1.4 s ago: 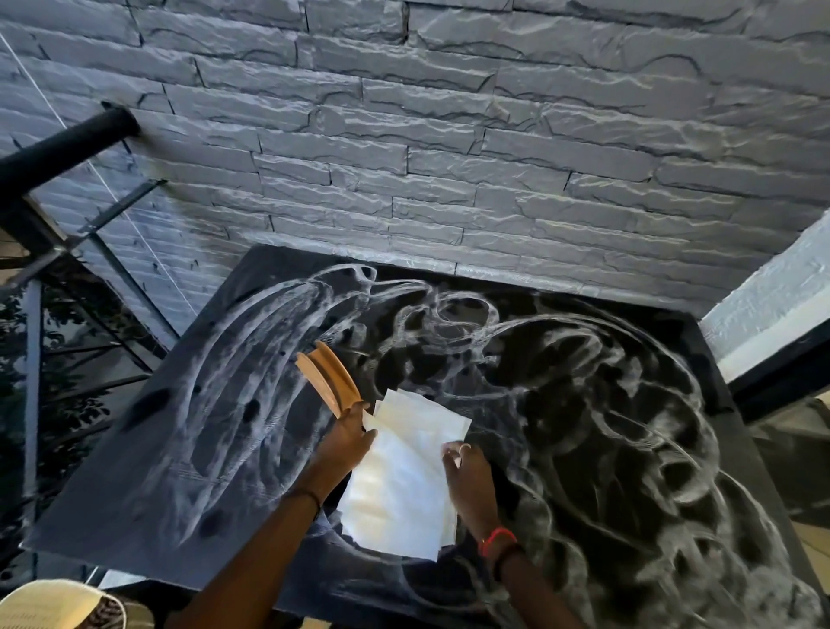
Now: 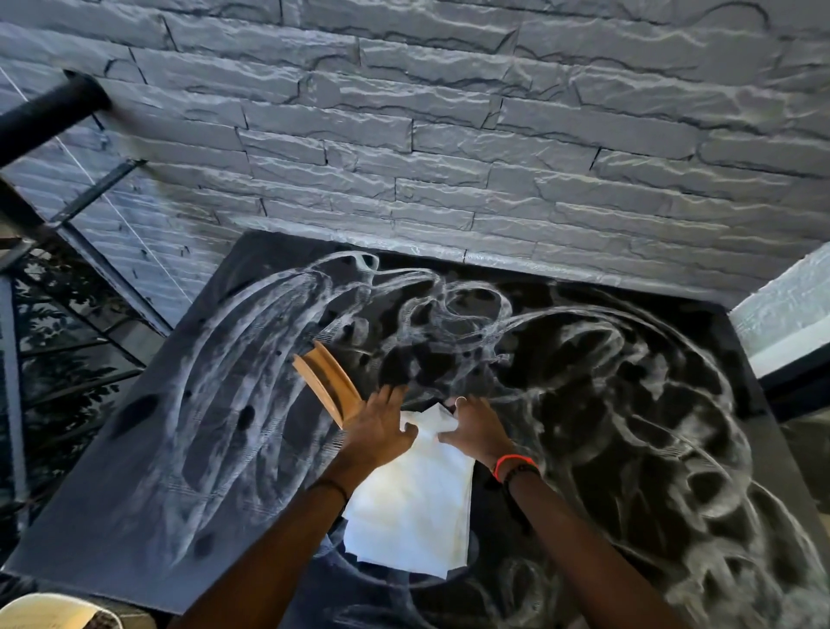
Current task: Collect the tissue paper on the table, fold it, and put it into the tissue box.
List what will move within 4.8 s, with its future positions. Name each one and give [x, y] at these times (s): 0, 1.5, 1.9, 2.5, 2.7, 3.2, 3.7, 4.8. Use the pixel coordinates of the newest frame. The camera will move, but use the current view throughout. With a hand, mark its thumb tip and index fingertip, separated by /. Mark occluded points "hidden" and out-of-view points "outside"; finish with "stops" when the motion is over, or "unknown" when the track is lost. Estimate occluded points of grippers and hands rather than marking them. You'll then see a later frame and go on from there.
white tissue paper stack: [412, 497] [416, 485] [415, 495] [415, 497] [414, 505] [408, 516] [415, 529] [407, 401]
left hand: [415, 422]/[404, 383] [373, 460]/[399, 451] [384, 436]/[403, 430] [416, 424]/[422, 387] [408, 428]/[411, 416] [391, 518]/[400, 502] [399, 490]/[400, 478] [394, 402]/[390, 405]
right hand: [436, 439]/[448, 408] [415, 562]/[404, 516] [458, 436]/[446, 428] [447, 429]/[448, 421] [446, 452]/[441, 441] [421, 542]/[423, 533] [424, 493]/[426, 468] [409, 400]/[404, 386]

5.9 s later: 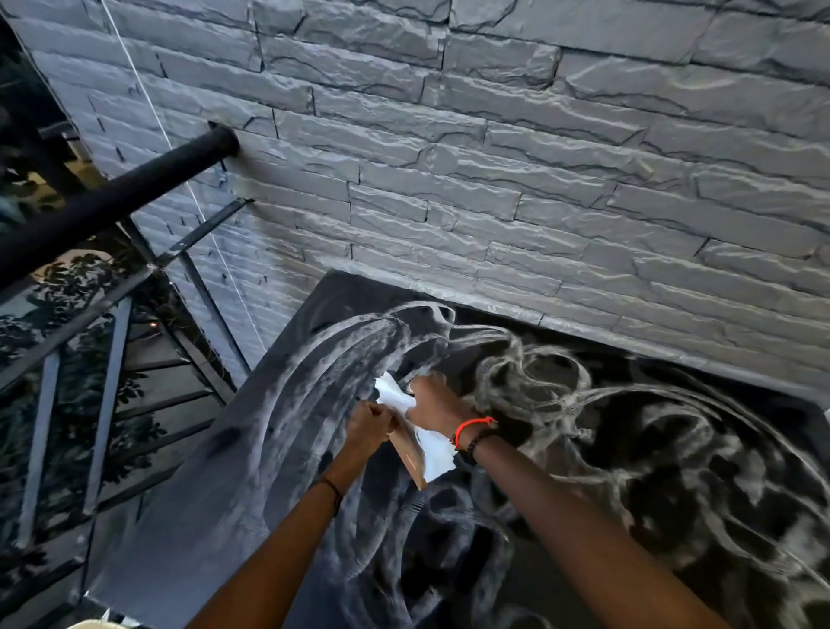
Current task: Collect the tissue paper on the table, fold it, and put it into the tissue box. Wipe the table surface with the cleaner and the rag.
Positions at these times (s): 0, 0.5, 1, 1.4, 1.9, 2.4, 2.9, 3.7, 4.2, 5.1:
white tissue paper stack: [418, 428] [416, 427] [416, 430] [401, 451] [339, 576] outside outside outside outside outside
wooden tissue holder: [406, 451] [406, 450] [405, 456] [383, 476] [323, 595] outside outside outside outside hidden
cream plastic basket: [93, 625] [93, 625] [93, 625] [93, 625] [93, 625] [93, 625] [93, 625] outside outside outside
left hand: [387, 413]/[392, 427] [384, 411]/[394, 427] [396, 420]/[403, 422] [382, 445]/[393, 447] [327, 555]/[331, 539] outside outside outside outside outside
right hand: [412, 407]/[424, 411] [398, 395]/[417, 405] [432, 426]/[419, 429] [415, 446]/[403, 460] [356, 575]/[343, 566] outside outside outside outside outside

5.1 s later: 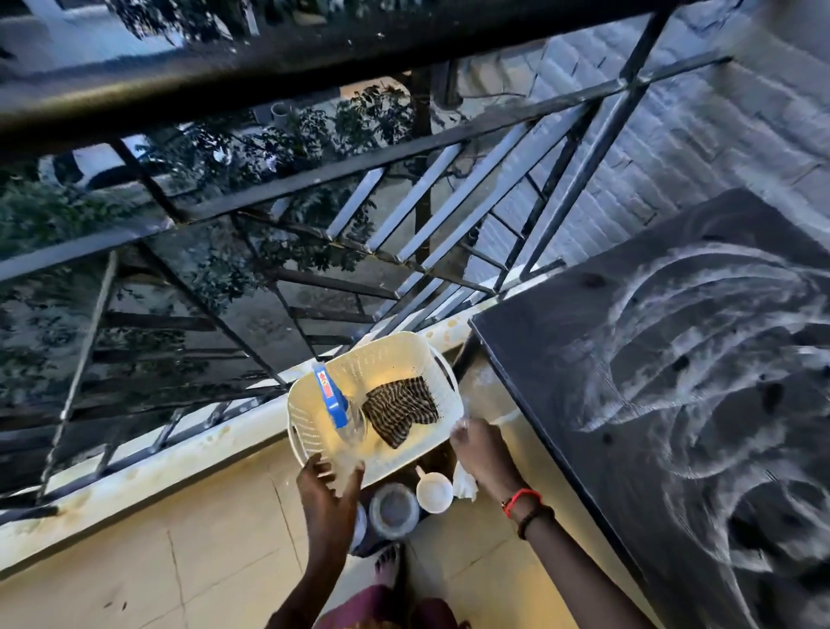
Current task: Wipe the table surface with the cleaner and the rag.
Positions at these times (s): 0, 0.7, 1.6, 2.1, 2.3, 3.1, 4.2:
clear spray bottle with blue nozzle: [345, 425] [341, 432] [343, 399] [471, 349] [517, 366] [693, 304] [659, 329]
striped rag: [399, 409] [392, 414] [407, 394] [613, 365] [720, 390] outside outside
cream plastic basket: [375, 409] [388, 387] stops
left hand: [365, 462]/[334, 465] [358, 404]/[332, 371] [371, 350]/[358, 338] [553, 281]/[553, 261] [665, 294]/[637, 281] outside [806, 263]/[768, 265]
right hand: [455, 434]/[452, 442] [396, 394]/[388, 378] [413, 398]/[415, 382] [641, 370]/[620, 353] [759, 390]/[732, 373] outside outside

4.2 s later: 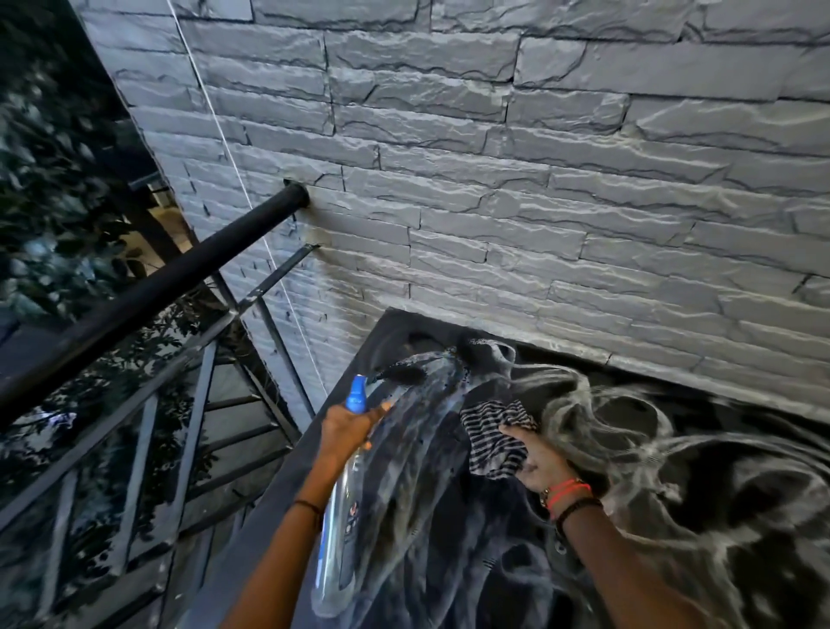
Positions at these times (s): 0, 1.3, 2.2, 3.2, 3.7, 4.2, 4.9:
clear spray bottle with blue nozzle: [341, 512] [311, 569] [285, 484] [304, 452] [312, 429] [315, 407] [316, 398]
striped rag: [498, 438] [432, 447] [423, 393] [367, 407] [454, 360] [465, 378] [434, 373]
left hand: [389, 405]/[369, 422] [353, 448]/[339, 466] [319, 390]/[302, 403] [339, 367]/[324, 381] [346, 350]/[331, 361] [348, 333]/[333, 342] [346, 328]/[332, 338]
right hand: [497, 433]/[491, 429] [428, 488]/[429, 456] [423, 409]/[419, 410] [377, 436]/[369, 433] [456, 377]/[449, 362] [476, 399]/[464, 384] [444, 390]/[436, 382]

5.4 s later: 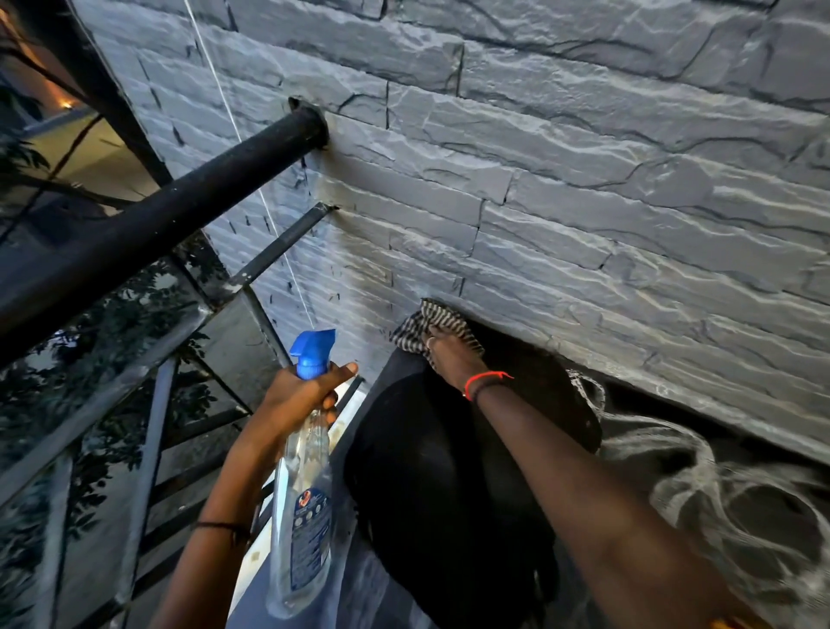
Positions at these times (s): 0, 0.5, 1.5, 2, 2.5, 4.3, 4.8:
clear spray bottle with blue nozzle: [303, 493] [294, 497] [282, 590] outside outside outside outside
striped rag: [434, 332] [464, 426] [447, 454] [499, 551] [447, 623] outside outside
left hand: [357, 365]/[332, 386] [346, 367]/[319, 387] [347, 424]/[316, 448] [341, 468]/[306, 493] [340, 594]/outside outside outside
right hand: [435, 344]/[426, 331] [475, 453]/[456, 423] [454, 521]/[446, 516] [500, 590]/[493, 550] outside/[434, 620] outside outside

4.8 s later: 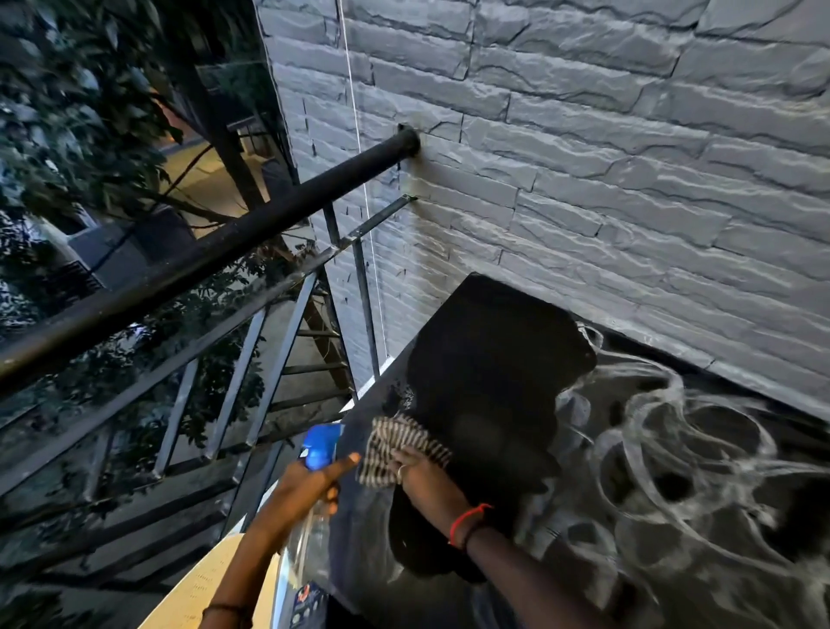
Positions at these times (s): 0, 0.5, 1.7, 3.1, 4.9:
clear spray bottle with blue nozzle: [309, 555] [305, 504] [282, 486] outside [378, 590]
striped rag: [399, 450] [451, 424] [356, 449] [334, 461] [456, 621]
left hand: [356, 456]/[344, 483] [348, 414]/[337, 436] [319, 391]/[309, 407] [275, 488]/[257, 517] [450, 478]/[421, 488]
right hand: [407, 481]/[402, 485] [461, 448]/[449, 440] [351, 465]/[347, 451] [338, 494]/[328, 481] outside

